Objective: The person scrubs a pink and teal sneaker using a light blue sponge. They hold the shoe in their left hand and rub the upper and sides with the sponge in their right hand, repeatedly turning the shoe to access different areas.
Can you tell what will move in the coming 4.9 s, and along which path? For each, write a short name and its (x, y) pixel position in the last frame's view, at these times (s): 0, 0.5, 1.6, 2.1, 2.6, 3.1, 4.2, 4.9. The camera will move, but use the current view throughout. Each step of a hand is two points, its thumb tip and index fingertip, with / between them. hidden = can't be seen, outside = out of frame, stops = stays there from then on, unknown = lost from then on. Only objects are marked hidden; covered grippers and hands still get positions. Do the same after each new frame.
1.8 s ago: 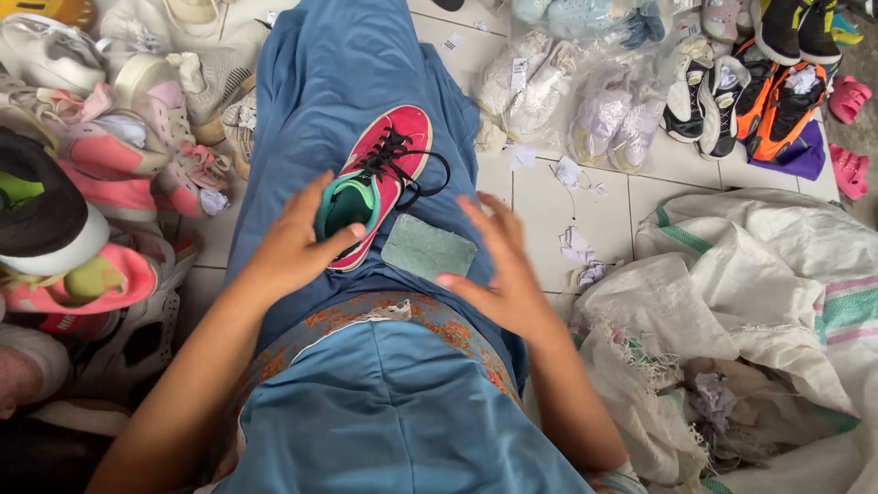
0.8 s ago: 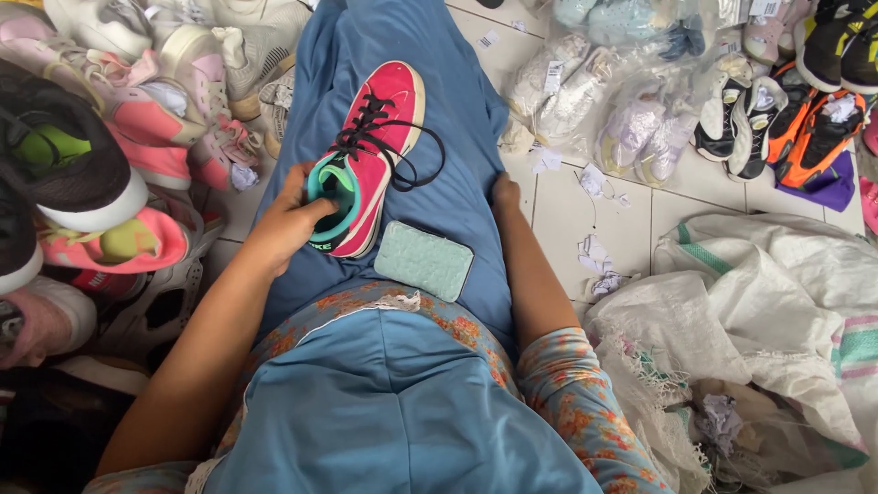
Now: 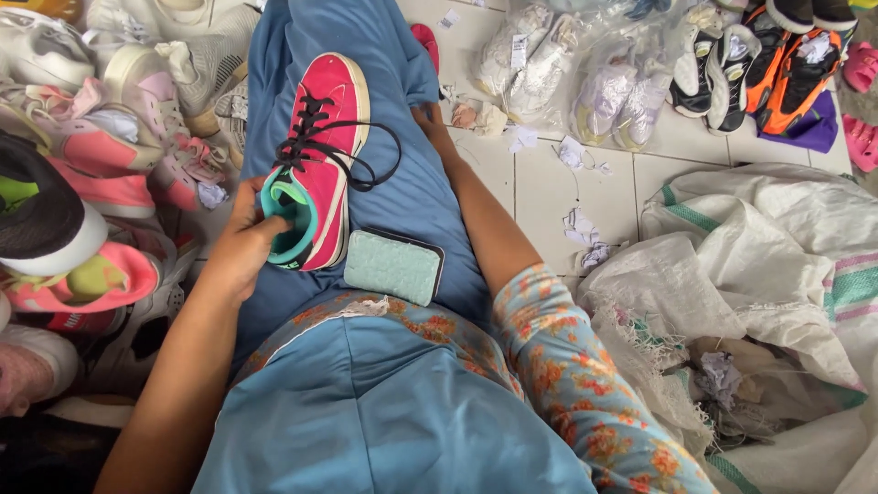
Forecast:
pink and teal sneaker: (317, 162) (323, 169) (367, 166) (377, 161) (377, 161) (393, 168) (380, 194) (370, 178)
pink and teal sneaker: (424, 52) (428, 77) (507, 172) (500, 209) stops
light blue layered sponge: (392, 266) (392, 266) (392, 266) (436, 235) (429, 184) (425, 178) (336, 200) (420, 190)
left hand: (288, 224)/(282, 187) (291, 228)/(288, 192) (343, 213)/(330, 175) (348, 211)/(337, 165) (342, 215)/(338, 160) (355, 228)/(355, 156) (330, 232)/(325, 154) (334, 207)/(321, 158)
right hand: (403, 123)/(408, 110) (440, 153)/(432, 150) (521, 209)/(522, 199) (433, 248)/(446, 192) (419, 197)/(449, 151) (428, 187)/(452, 138) (380, 212)/(353, 164) (426, 197)/(439, 154)

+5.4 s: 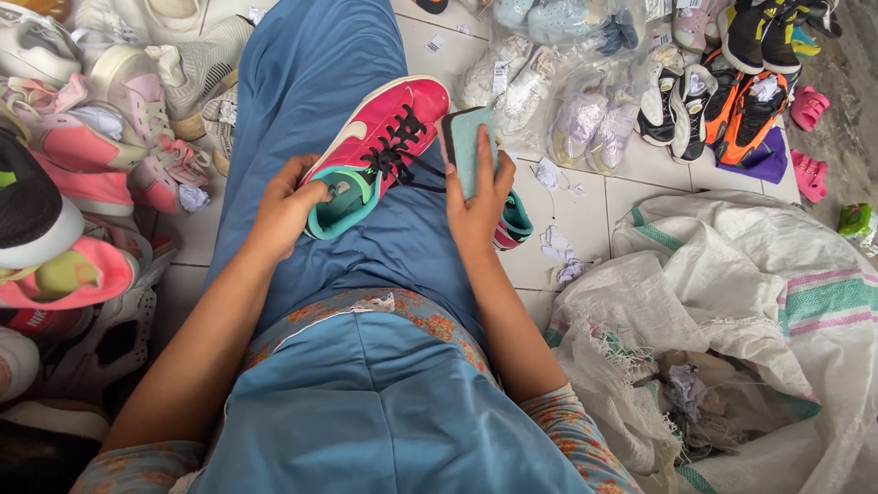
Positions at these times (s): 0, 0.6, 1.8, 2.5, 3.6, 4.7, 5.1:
pink and teal sneaker: (376, 154) (371, 148) (387, 162) (387, 184) (379, 152) (360, 137) (351, 136)
light blue layered sponge: (469, 151) (427, 171) (442, 137) (385, 178) (452, 143) (406, 174) (388, 182)
left hand: (328, 194)/(330, 161) (339, 203)/(342, 182) (349, 210)/(341, 163) (344, 217)/(337, 163) (334, 205)/(331, 165) (323, 198)/(326, 177) (322, 196)/(325, 175)
right hand: (446, 169)/(477, 133) (409, 192)/(440, 154) (438, 161)/(454, 114) (397, 209)/(387, 158) (432, 165)/(463, 125) (389, 202)/(419, 160) (378, 208)/(404, 164)

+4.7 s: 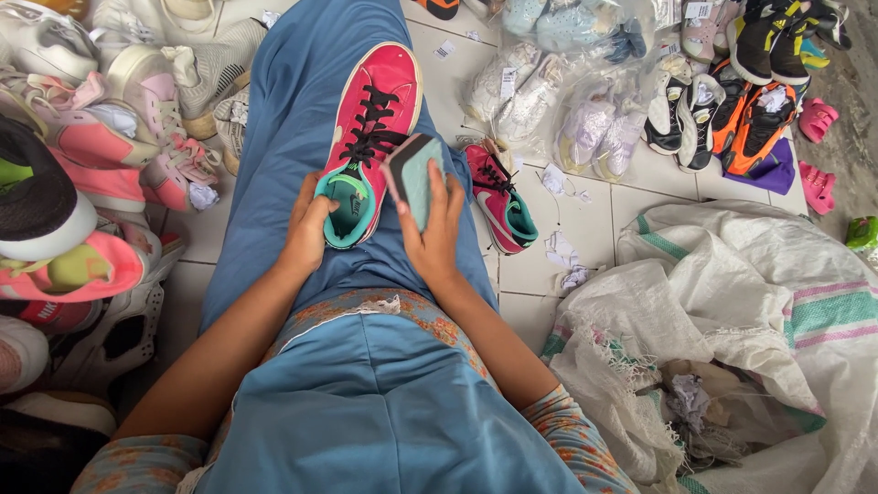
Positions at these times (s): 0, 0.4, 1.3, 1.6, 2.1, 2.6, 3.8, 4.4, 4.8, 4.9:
pink and teal sneaker: (370, 143) (362, 141) (355, 134) (352, 133) (354, 136) (350, 135) (351, 134) (308, 96) (261, 75) (235, 88)
light blue layered sponge: (416, 180) (398, 187) (400, 185) (407, 180) (389, 184) (392, 188) (400, 174) outside (497, 20) (506, 28)
left hand: (333, 202)/(336, 181) (332, 200)/(336, 179) (331, 195)/(334, 168) (329, 194)/(333, 171) (327, 194)/(330, 172) (325, 193)/(329, 169) (327, 193)/(330, 172) (283, 182)/(292, 181) (204, 160)/(202, 184) (175, 164)/(162, 200)
right hand: (398, 206)/(429, 166) (388, 213)/(414, 169) (390, 213)/(417, 168) (394, 210)/(422, 166) (384, 212)/(407, 168) (385, 218)/(408, 171) (389, 202)/(415, 158) (544, 16)/(518, 9) (509, 9)/(465, 16) (508, 14)/(475, 24)

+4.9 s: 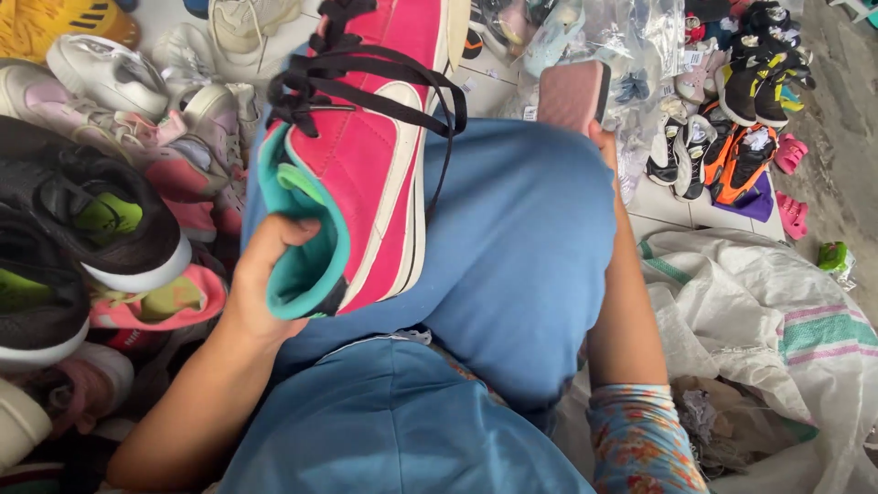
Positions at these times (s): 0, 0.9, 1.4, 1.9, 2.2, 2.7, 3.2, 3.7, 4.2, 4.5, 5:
pink and teal sneaker: (365, 154) (378, 166) (389, 168) (392, 166) (389, 165) (401, 168) (389, 169) (397, 170) (399, 169) (399, 168) (410, 177)
light blue layered sponge: (572, 99) (468, 152) (421, 200) (440, 198) (435, 203) (429, 185) (451, 139) (447, 179) (443, 180) (451, 180) (439, 167)
left hand: (310, 218)/(298, 249) (367, 225)/(364, 197) (370, 224)/(374, 202) (373, 212)/(376, 226) (373, 209)/(373, 225) (379, 210)/(376, 230) (366, 222)/(373, 211) (373, 222)/(379, 219) (379, 219)/(382, 223) (377, 219)/(381, 222) (388, 228)/(388, 195)
right hand: (581, 91)/(540, 90) (462, 174)/(491, 131) (419, 225)/(436, 182) (425, 226)/(444, 185) (424, 232)/(438, 190) (426, 211)/(440, 172) (439, 167)/(458, 126) (437, 205)/(459, 165) (430, 210)/(450, 169) (436, 206)/(459, 166) (436, 191)/(456, 153)

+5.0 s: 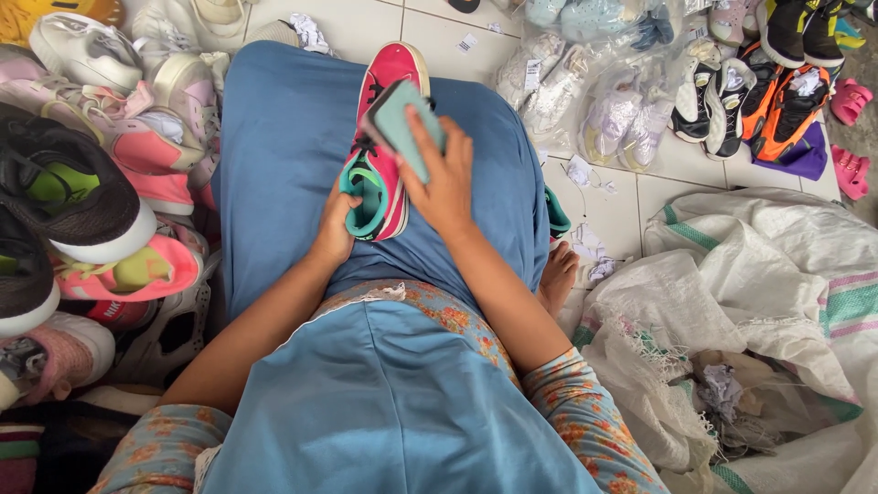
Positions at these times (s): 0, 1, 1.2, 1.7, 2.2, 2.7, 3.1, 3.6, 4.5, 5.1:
pink and teal sneaker: (383, 143) (373, 134) (367, 133) (361, 131) (351, 129) (369, 130) (386, 137) (368, 152) (326, 177) (332, 181)
light blue layered sponge: (403, 128) (397, 146) (420, 138) (391, 159) (401, 158) (407, 147) (425, 133) (482, 115) (348, 154) (338, 136)
left hand: (362, 197)/(362, 163) (351, 195)/(355, 168) (349, 190)/(355, 184) (347, 180)/(349, 197) (340, 179)/(339, 197) (349, 188)/(351, 186) (355, 194)/(353, 145) (318, 191)/(324, 130) (308, 198)/(253, 128) (297, 208)/(249, 142)
right hand: (405, 154)/(418, 110) (395, 171)/(411, 126) (410, 163)/(426, 120) (387, 189)/(395, 142) (395, 188)/(402, 143) (399, 179)/(410, 135) (421, 160)/(442, 114) (462, 140)/(483, 99) (357, 191)/(344, 145) (345, 171)/(327, 128)

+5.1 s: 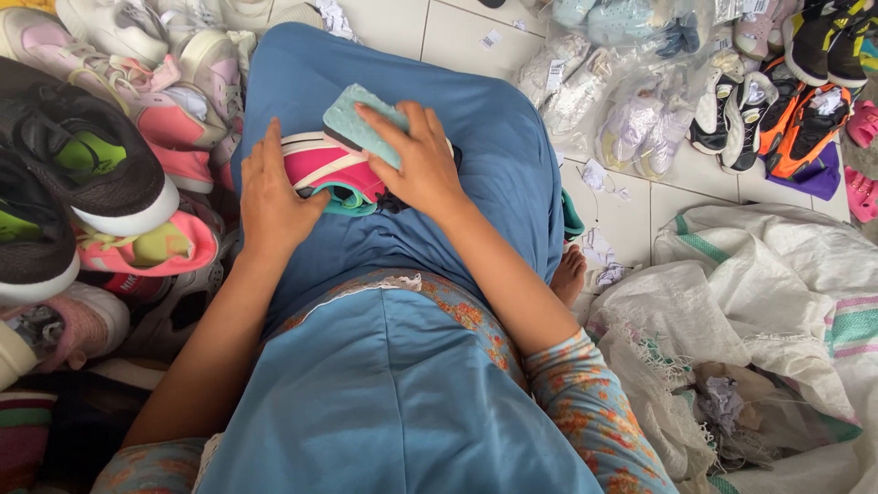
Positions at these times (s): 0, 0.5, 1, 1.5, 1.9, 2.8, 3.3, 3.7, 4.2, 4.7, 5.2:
pink and teal sneaker: (354, 170) (359, 148) (378, 135) (409, 121) (373, 109) (291, 100) (385, 111) (376, 119) (393, 120) (378, 128) (356, 159)
light blue layered sponge: (365, 125) (403, 145) (466, 116) (462, 120) (445, 120) (421, 105) (437, 132) (415, 139) (441, 127) (448, 120) (422, 135)
left hand: (317, 195)/(275, 126) (325, 161)/(286, 127) (341, 155)/(313, 150) (365, 162)/(356, 155) (360, 175)/(386, 174) (282, 171)/(316, 157) (371, 179)/(398, 179) (364, 183)/(391, 187) (373, 191)/(382, 178) (323, 173)/(318, 119) (315, 180)/(304, 118)
right hand: (368, 161)/(355, 117) (403, 169)/(413, 126) (449, 138)/(479, 100) (440, 145)/(479, 106) (437, 143)/(476, 103) (444, 82)/(441, 92) (427, 157)/(455, 136) (407, 168)/(423, 121) (421, 155)/(446, 111) (436, 144)/(460, 105) (407, 168)/(414, 122)

